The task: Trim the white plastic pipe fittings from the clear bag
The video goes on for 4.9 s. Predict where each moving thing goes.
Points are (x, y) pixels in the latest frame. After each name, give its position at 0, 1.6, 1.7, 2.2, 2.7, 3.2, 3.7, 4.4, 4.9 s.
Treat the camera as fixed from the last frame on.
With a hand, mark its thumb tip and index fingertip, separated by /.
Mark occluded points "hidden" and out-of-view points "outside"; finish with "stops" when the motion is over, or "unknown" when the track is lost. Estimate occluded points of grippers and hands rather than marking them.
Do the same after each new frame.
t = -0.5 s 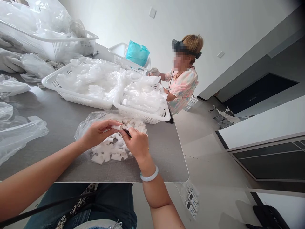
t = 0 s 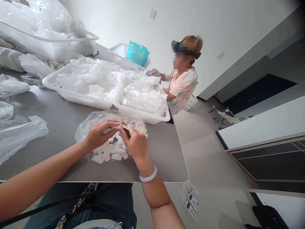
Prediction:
right hand: (119, 130)/(126, 138) (112, 135)/(125, 139) (112, 135)/(125, 139) (113, 134)/(125, 139) (115, 133)/(123, 138) (119, 130)/(128, 137) (117, 132)/(127, 138) stops

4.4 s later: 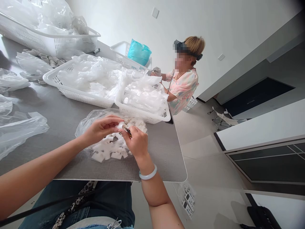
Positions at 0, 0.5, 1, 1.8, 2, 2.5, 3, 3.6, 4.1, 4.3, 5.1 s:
left hand: (121, 129)/(124, 123) (121, 129)/(122, 122) (119, 129)/(122, 122) (118, 130)/(122, 127) (117, 128)/(121, 127) (118, 129)/(123, 124) (118, 128)/(122, 124) (120, 129)/(124, 125) (119, 127)/(124, 122) (117, 123)/(123, 125) (119, 125)/(119, 127)
right hand: (118, 130)/(128, 137) (117, 130)/(126, 138) (126, 128)/(126, 131) (120, 130)/(129, 136) (120, 130)/(128, 137) (120, 129)/(127, 137) (121, 128)/(127, 137) (119, 129)/(127, 137) (124, 127)/(128, 136) (120, 129)/(128, 134) (119, 133)/(127, 136)

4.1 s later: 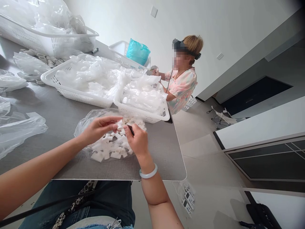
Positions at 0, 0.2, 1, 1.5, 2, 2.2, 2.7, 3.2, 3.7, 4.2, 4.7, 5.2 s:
yellow-handled trimming knife: (131, 129) (128, 128) (127, 130) (125, 130) (124, 132) (126, 131) (124, 131) (123, 130) (128, 130) (127, 130) stops
left hand: (118, 126)/(123, 122) (115, 123)/(122, 124) (117, 124)/(118, 127) (121, 124)/(120, 130) (120, 123)/(115, 132) (118, 124)/(121, 125) (120, 124)/(121, 126) (117, 124)/(122, 123) (118, 131)/(119, 126) (116, 131)/(119, 127) (118, 130)/(122, 126) (117, 130)/(121, 125)
right hand: (123, 126)/(127, 135) (119, 128)/(127, 134) (118, 132)/(126, 135) (116, 132)/(125, 137) (115, 132)/(124, 138) (114, 132)/(125, 136) (114, 130)/(123, 135) (115, 130)/(123, 136) (117, 131)/(127, 136) (117, 133)/(126, 137) (117, 132)/(126, 135) (119, 130)/(126, 135)

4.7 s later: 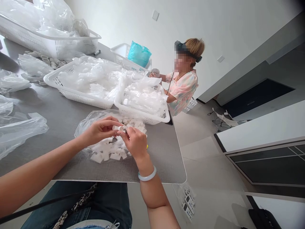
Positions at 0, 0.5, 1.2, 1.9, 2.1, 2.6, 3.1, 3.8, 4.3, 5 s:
left hand: (118, 132)/(123, 127) (117, 131)/(121, 126) (117, 133)/(120, 126) (118, 133)/(121, 127) (118, 133)/(122, 127) (118, 133)/(122, 128) (118, 134)/(121, 129) (118, 133)/(123, 127) (118, 127)/(120, 129) (117, 125)/(120, 127)

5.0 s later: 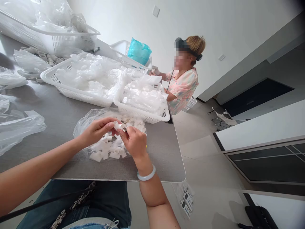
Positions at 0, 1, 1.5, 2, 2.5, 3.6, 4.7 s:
yellow-handled trimming knife: (125, 129) (126, 128) (126, 129) (126, 128) (124, 128) (123, 131) (120, 133)
left hand: (116, 124)/(120, 126) (117, 127)/(121, 124) (116, 128)/(120, 125) (117, 130)/(119, 124) (118, 130)/(121, 124) (118, 124)/(121, 128) (118, 121)/(121, 128)

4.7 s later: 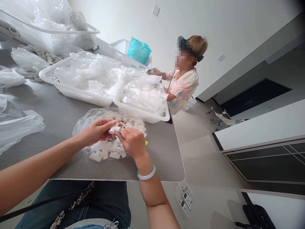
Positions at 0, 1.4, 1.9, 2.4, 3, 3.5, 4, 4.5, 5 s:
white plastic pipe fitting: (115, 130) (120, 126) (119, 125) (120, 124) (120, 123) (118, 123) (117, 124) (117, 125) (117, 127)
yellow-handled trimming knife: (120, 132) (125, 129) (128, 127) (126, 128) (125, 128) stops
left hand: (118, 121)/(121, 127) (117, 128)/(121, 125) (117, 126)/(121, 122) unknown
right hand: (116, 132)/(122, 137) (116, 131)/(125, 137) (125, 128)/(125, 133) (119, 130)/(127, 136) (120, 129)/(126, 137) (119, 130)/(125, 136) (117, 130)/(125, 136) (119, 129)/(125, 138) (115, 130)/(126, 137)

